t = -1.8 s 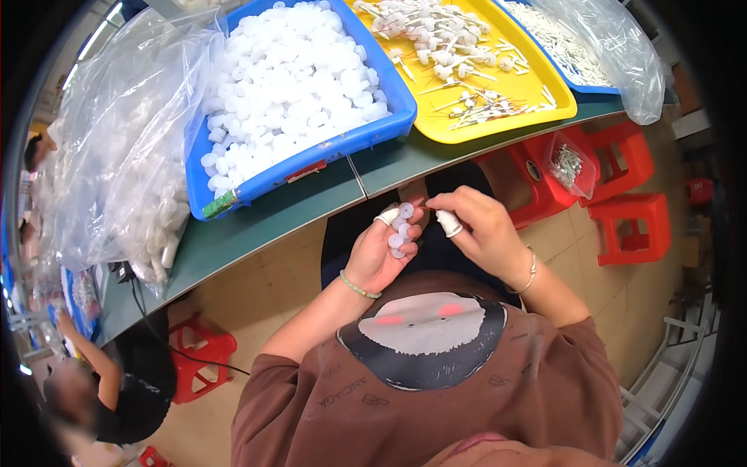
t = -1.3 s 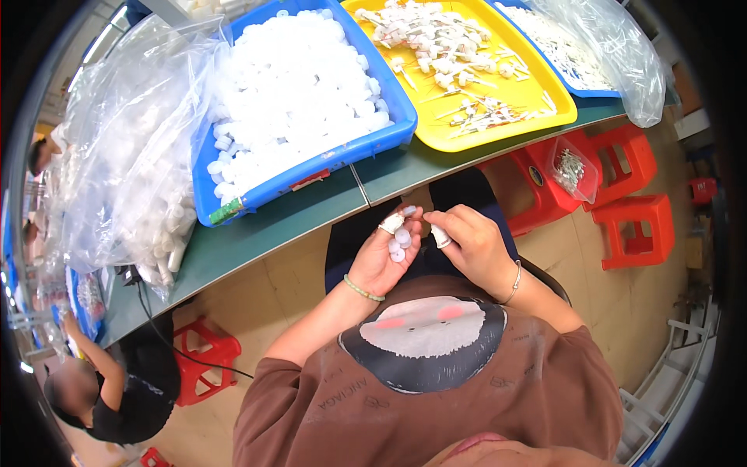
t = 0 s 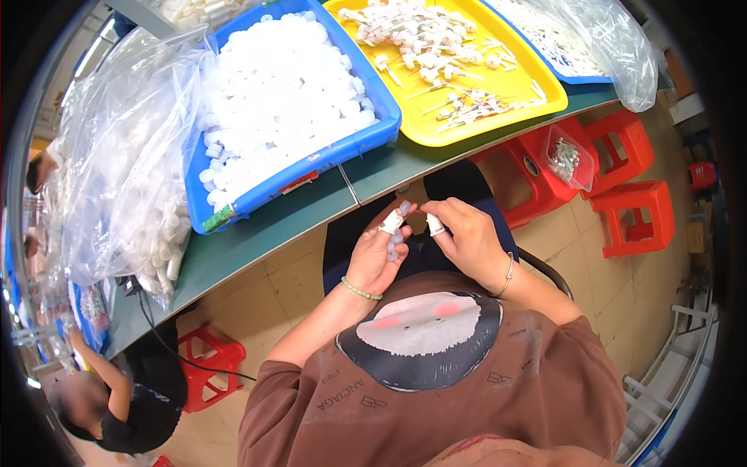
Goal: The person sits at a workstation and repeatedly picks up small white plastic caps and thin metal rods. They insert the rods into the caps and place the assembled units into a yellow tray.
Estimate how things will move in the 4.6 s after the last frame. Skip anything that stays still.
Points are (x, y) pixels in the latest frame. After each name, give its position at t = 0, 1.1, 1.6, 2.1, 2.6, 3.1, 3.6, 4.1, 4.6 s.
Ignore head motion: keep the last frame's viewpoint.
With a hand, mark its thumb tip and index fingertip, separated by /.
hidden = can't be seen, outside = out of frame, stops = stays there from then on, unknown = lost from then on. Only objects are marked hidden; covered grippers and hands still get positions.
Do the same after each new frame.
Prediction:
thin white-tipped metal rod: (417, 211) (416, 218) (418, 220) (419, 222) (421, 225) (427, 225) (427, 216) (423, 214) (414, 213)
small white plastic cap: (404, 208) (408, 213) (406, 223) (413, 223) (410, 221) (407, 220) (402, 216) stops
small white plastic sleeve: hidden hidden hidden hidden hidden hidden hidden (442, 213) (414, 212)
left hand: (395, 215)/(403, 200) (401, 217)/(411, 208) (404, 226)/(410, 218) (409, 230)/(412, 215) (406, 225)/(411, 212) (402, 222)/(406, 210) (394, 223)/(399, 204) (394, 223)/(395, 203) (402, 223)/(402, 204)
right hand: (436, 225)/(430, 211) (426, 227)/(428, 215) (419, 233)/(422, 225) (423, 230)/(428, 229) (430, 236)/(427, 227) (538, 87)/(536, 84) (466, 200)/(459, 186) (452, 221)/(441, 201) (440, 227)/(432, 209)

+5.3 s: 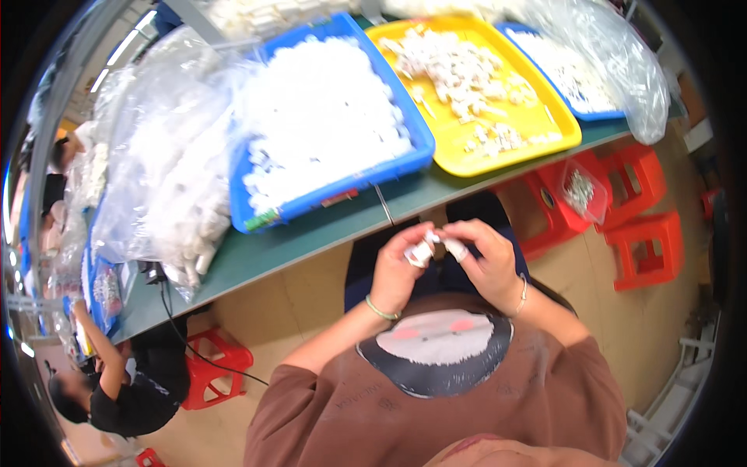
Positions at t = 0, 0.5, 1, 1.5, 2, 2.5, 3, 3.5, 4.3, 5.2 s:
handful of white plastic caps: hidden (419, 260) (426, 265) (434, 262) (425, 261) (419, 261) (420, 263) (420, 263) (422, 263) hidden
thin white-tipped metal rod: hidden hidden hidden hidden (501, 222) (466, 240) (464, 245) (462, 241) (461, 243) (452, 230)
left hand: (429, 246)/(429, 226) (424, 243)/(433, 229) (431, 244)/(440, 233) (438, 238)/(451, 228) (426, 230)/(441, 218) (417, 238)/(437, 225) (416, 232)/(439, 225) (416, 230)/(436, 228) (416, 232)/(434, 232) (424, 236)/(429, 225)
right hand: (454, 241)/(453, 227) (495, 74)/(490, 55) (510, 129)/(510, 121) (536, 111)/(527, 93) (485, 225)/(484, 209) (451, 249)/(459, 234) (450, 249)/(455, 237) (447, 247)/(452, 234) (448, 249)/(452, 233) (444, 237)/(447, 231)

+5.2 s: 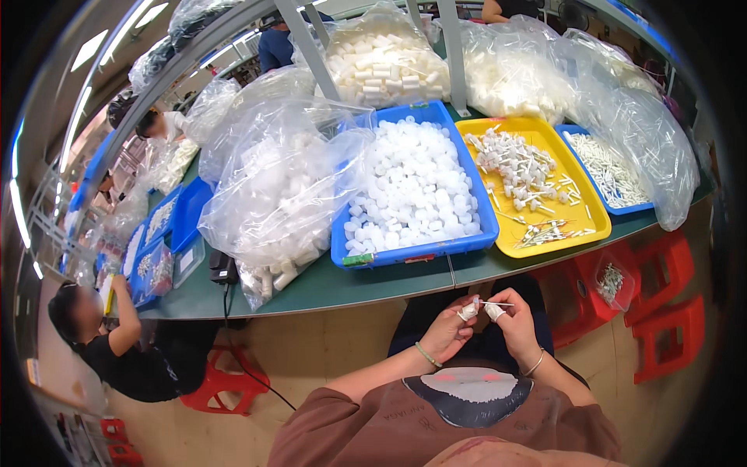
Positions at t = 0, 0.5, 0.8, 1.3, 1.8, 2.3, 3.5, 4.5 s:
thin white-tipped metal rod: (496, 304) (480, 303) hidden hidden hidden (482, 308) (490, 314) (484, 307)
small white plastic sleeve: hidden hidden hidden hidden hidden hidden (575, 202) (496, 307)
right hand: (488, 309)/(492, 304) (487, 315)/(488, 304) (486, 315)/(490, 309) (489, 315)/(488, 314) (488, 313)/(491, 311) (492, 316)/(494, 310) (584, 211)/(585, 204) (505, 315)/(502, 302)

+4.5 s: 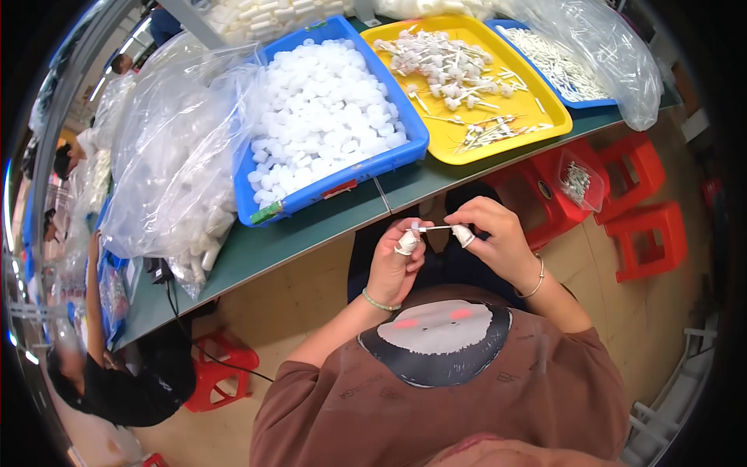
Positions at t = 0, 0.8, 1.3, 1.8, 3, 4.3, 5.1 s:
thin white-tipped metal rod: hidden hidden hidden hidden (469, 226) (456, 241) (435, 230)
small white plastic sleeve: (451, 226) (440, 229) (436, 229) hidden hidden hidden hidden
left hand: (413, 234)/(416, 223) (422, 236)/(425, 225) (424, 233)/(431, 223) (424, 237)/(435, 225) (415, 233)/(426, 225) (420, 229)/(428, 221) (419, 234)/(422, 220)
right hand: (463, 233)/(455, 220) (451, 239)/(455, 216) (451, 234)/(451, 223) (496, 76)/(482, 51) (458, 236)/(459, 220) (448, 241)/(451, 229) (442, 243)/(443, 233)

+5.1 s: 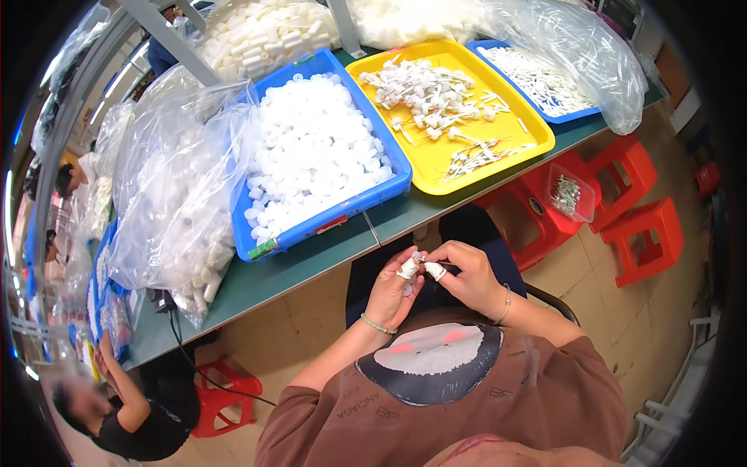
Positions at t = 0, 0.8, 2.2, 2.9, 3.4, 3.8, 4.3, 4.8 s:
left hand: (411, 262)/(413, 248) (409, 257)/(422, 255) (410, 259)/(417, 254) (403, 258)/(411, 251) (406, 257)/(409, 250) (413, 263)/(417, 256) (412, 263)/(421, 259) (419, 265)/(429, 256)
right hand: (433, 270)/(433, 260) (439, 268)/(435, 257) (529, 122)/(533, 117) (475, 240)/(470, 228) (452, 260)/(444, 248) (444, 271)/(434, 262) (442, 87)/(437, 74) (489, 143)/(482, 138)

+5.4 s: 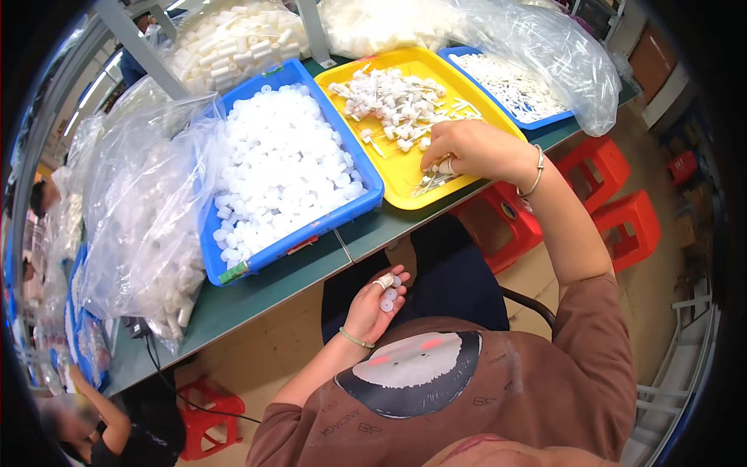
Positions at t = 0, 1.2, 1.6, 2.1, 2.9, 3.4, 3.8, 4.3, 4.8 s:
thin white-tipped metal rod: hidden hidden hidden hidden hidden (443, 128) (406, 268) stops
left hand: (389, 278)/(400, 269) (384, 280)/(394, 272) (383, 280)/(393, 271) (384, 280)/(395, 269) (393, 279)/(406, 264) (388, 276)/(395, 257) (382, 274)/(388, 257) (383, 272)/(397, 258) (383, 273)/(395, 257)
right hand: (448, 165)/(431, 164) (457, 167)/(444, 157) (459, 167)/(448, 159) (425, 164)/(420, 162) (427, 161)/(420, 157) (432, 129)/(427, 122) (417, 276)/(415, 266) stops

